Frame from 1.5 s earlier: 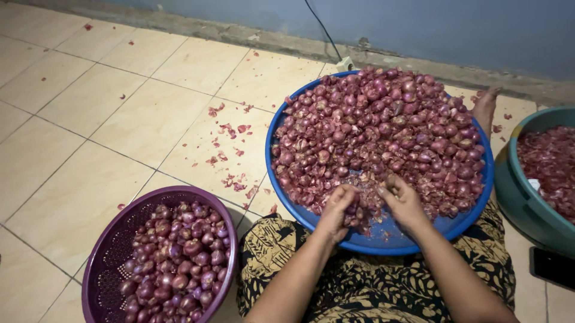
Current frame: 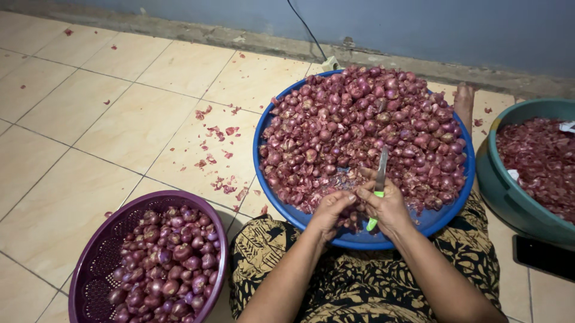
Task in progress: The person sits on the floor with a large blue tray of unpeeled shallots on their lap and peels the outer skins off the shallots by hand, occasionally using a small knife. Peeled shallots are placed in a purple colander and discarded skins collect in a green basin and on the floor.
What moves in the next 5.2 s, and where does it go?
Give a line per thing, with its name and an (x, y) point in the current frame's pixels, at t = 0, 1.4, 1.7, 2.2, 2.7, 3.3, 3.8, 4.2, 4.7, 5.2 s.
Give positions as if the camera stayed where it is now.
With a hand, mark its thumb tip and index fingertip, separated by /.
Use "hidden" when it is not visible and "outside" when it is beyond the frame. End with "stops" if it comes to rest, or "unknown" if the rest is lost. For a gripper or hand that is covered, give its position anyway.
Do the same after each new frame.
small knife with green handle: (380, 184) (387, 179) (384, 185) (382, 183) (354, 184) (349, 185) (347, 185) (347, 184) (348, 186) (350, 189)
left hand: (352, 197)/(356, 199) (210, 219)/(183, 204) (323, 168)/(323, 164) (351, 182)/(348, 171) (341, 184)/(339, 176) (340, 185)/(335, 181) (343, 189)/(337, 184) (344, 196)/(342, 188) (345, 197)/(340, 183) (347, 196)/(342, 182)
right hand: (360, 189)/(362, 171) (371, 175)/(370, 169) (371, 174)/(371, 166) (360, 181)/(369, 162) (360, 188)/(358, 174) (352, 194)/(352, 177) (349, 192)/(350, 179) (347, 184)/(347, 177) (354, 187)/(346, 182) (363, 195)/(357, 181)

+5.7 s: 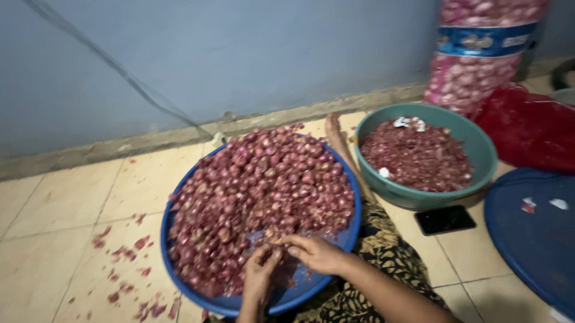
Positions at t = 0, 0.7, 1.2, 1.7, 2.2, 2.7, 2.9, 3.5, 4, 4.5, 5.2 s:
small knife with green handle: (280, 246) (278, 241) (286, 240) (294, 238) (303, 236) (301, 238) stops
reddish shallot with papery skin: (273, 247) hidden hidden hidden (289, 236) stops
right hand: (289, 252)/(281, 239) (294, 250)/(284, 240) (285, 244)/(284, 241) (291, 219)/(291, 219) (305, 242)/(295, 231) stops

